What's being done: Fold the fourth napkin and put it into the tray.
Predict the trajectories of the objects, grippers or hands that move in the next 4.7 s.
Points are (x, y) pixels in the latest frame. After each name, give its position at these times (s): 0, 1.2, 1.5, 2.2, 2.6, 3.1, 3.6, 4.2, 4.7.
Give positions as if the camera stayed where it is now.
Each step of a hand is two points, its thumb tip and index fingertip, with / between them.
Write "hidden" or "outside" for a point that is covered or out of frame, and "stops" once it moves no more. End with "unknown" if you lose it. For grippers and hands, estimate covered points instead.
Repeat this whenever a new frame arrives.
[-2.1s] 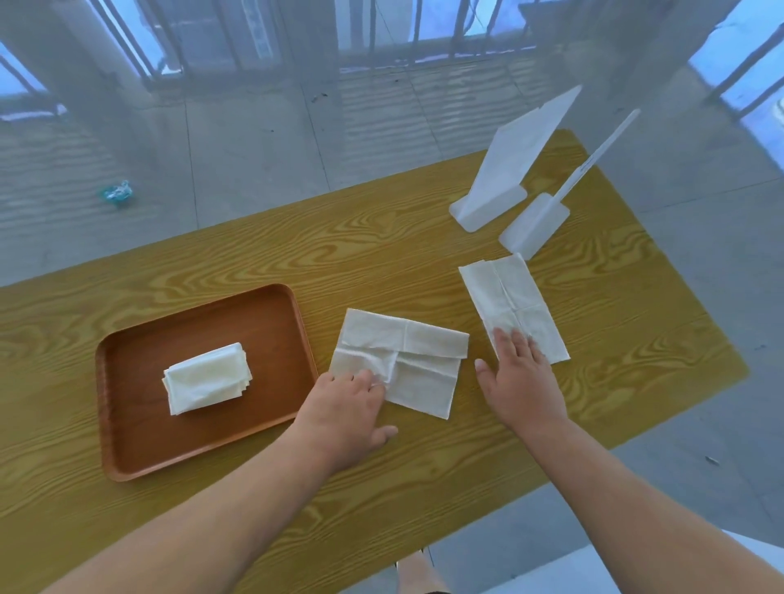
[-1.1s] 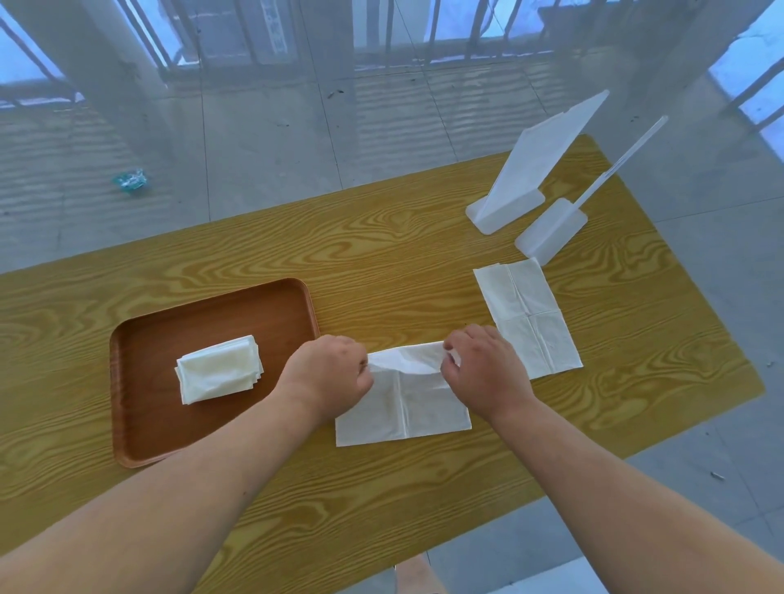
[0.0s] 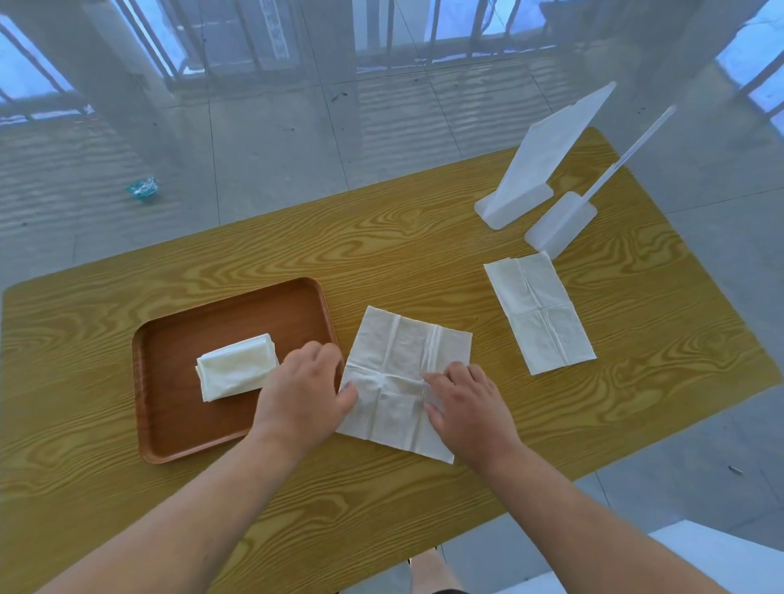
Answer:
white paper napkin: (404, 382) (433, 351) (410, 347) (412, 341) (414, 341) (415, 345) (411, 356) (411, 348) (356, 341)
left hand: (355, 379)/(340, 369) (387, 322)/(381, 330) (367, 368)/(362, 357) (396, 386)/(369, 360) (394, 393)/(400, 361) (398, 366)/(391, 366) (392, 353)/(383, 341) (392, 355)/(384, 359) (343, 339)/(310, 315)
right hand: (427, 400)/(426, 369) (473, 310)/(470, 315) (465, 335)/(482, 309) (424, 378)/(437, 393) (438, 356)/(444, 337) (427, 394)/(431, 374) (435, 352)/(440, 357) (433, 355)/(446, 386) (368, 340)/(359, 334)

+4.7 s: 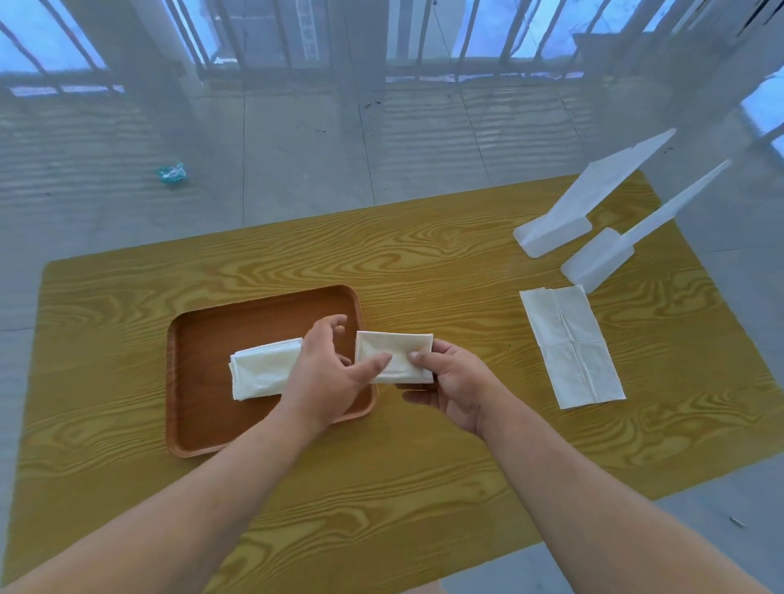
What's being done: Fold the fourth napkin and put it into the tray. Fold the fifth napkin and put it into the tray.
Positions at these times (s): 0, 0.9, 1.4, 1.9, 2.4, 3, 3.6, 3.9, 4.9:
white paper napkin: (393, 356) (272, 373) (266, 372) stops
white paper napkin: (572, 347) (572, 347) (572, 347) (563, 341) (445, 376) (444, 378) (460, 388) (441, 407) (425, 400)
left hand: (388, 355)/(353, 326) (244, 369)/(224, 388) (364, 382)/(355, 334) (434, 398)/(427, 349) (418, 409)/(419, 375) (418, 395)/(413, 386) (448, 359)/(433, 357) (412, 380)/(416, 379) (403, 374)/(393, 379)
right hand: (408, 357)/(399, 350) (293, 361)/(307, 371) (403, 354)/(430, 327) (513, 378)/(543, 348) (461, 418)/(454, 385) (471, 409)/(470, 409) (499, 360)/(493, 369) (475, 383)/(490, 357) (467, 400)/(466, 401)

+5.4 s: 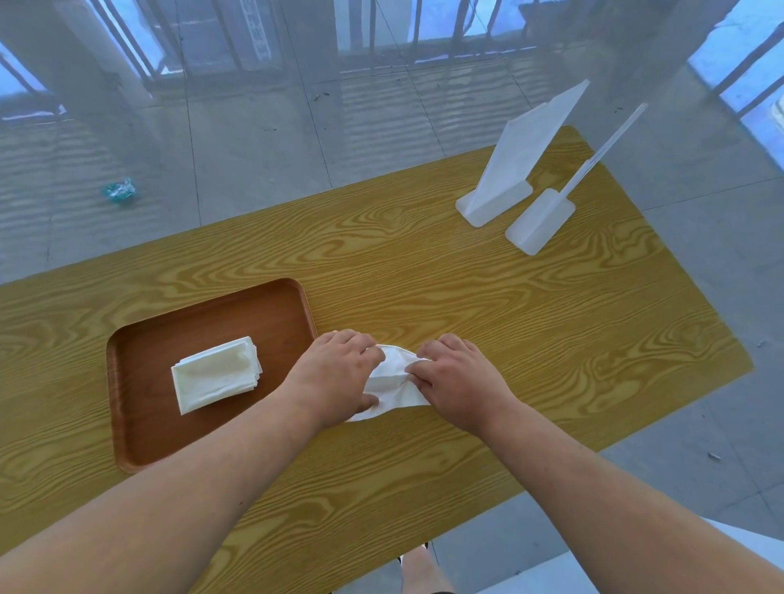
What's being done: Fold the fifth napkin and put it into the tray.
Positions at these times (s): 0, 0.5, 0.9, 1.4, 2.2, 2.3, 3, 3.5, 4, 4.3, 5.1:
white paper napkin: (390, 381) (391, 379) (400, 296) (385, 300) (411, 374) (415, 377) (412, 379) (421, 373) (421, 369) (424, 378) (418, 388)
left hand: (385, 392)/(386, 347) (379, 338)/(372, 345) (345, 261)/(350, 260) (359, 356)/(359, 356) (390, 419)/(379, 392) (389, 397)/(380, 378) (372, 361)/(372, 362) (378, 335)/(353, 311) (379, 324)/(376, 323) (375, 366)/(379, 365) (382, 400)/(352, 399)
right hand: (412, 373)/(411, 372) (410, 362)/(412, 338) (448, 274)/(435, 265) (444, 346)/(431, 330) (432, 390)/(422, 368) (444, 387)/(429, 365) (454, 379)/(454, 379) (454, 348)/(481, 334) (455, 321)/(456, 321) (467, 358)/(468, 349) (438, 392)/(418, 370)

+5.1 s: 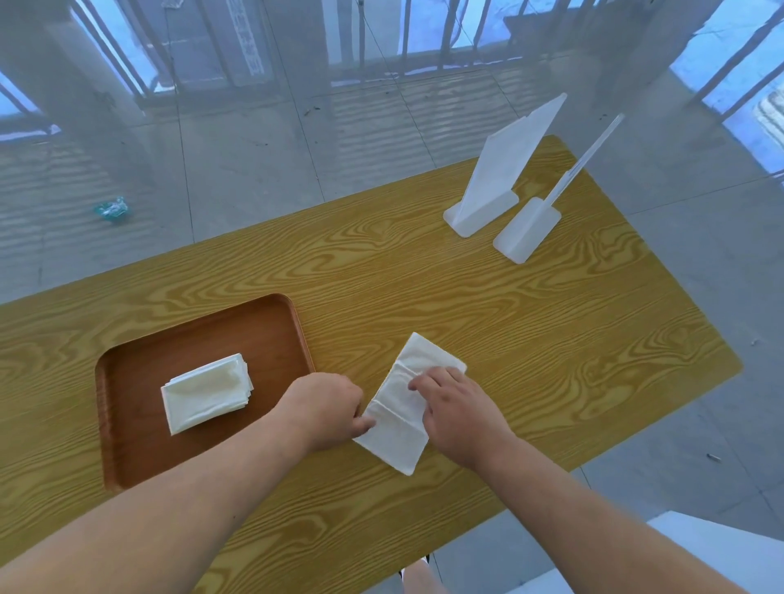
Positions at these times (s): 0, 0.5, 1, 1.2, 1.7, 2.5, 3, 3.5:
white paper napkin: (408, 402) (411, 397) (407, 376) (396, 347) (388, 363) (384, 364) (307, 362) (197, 393)
left hand: (374, 414)/(344, 414) (392, 421)/(396, 388) (393, 378)/(389, 371) (389, 334)/(385, 334) (368, 347)/(371, 353) (361, 358)/(361, 339) (273, 360)/(273, 366) (162, 392)/(157, 412)
right hand: (430, 404)/(410, 382) (417, 431)/(421, 419) (425, 374)/(424, 371) (420, 344)/(419, 336) (402, 351)/(392, 351) (405, 341)/(395, 337) (332, 357)/(325, 362) (229, 377)/(247, 386)

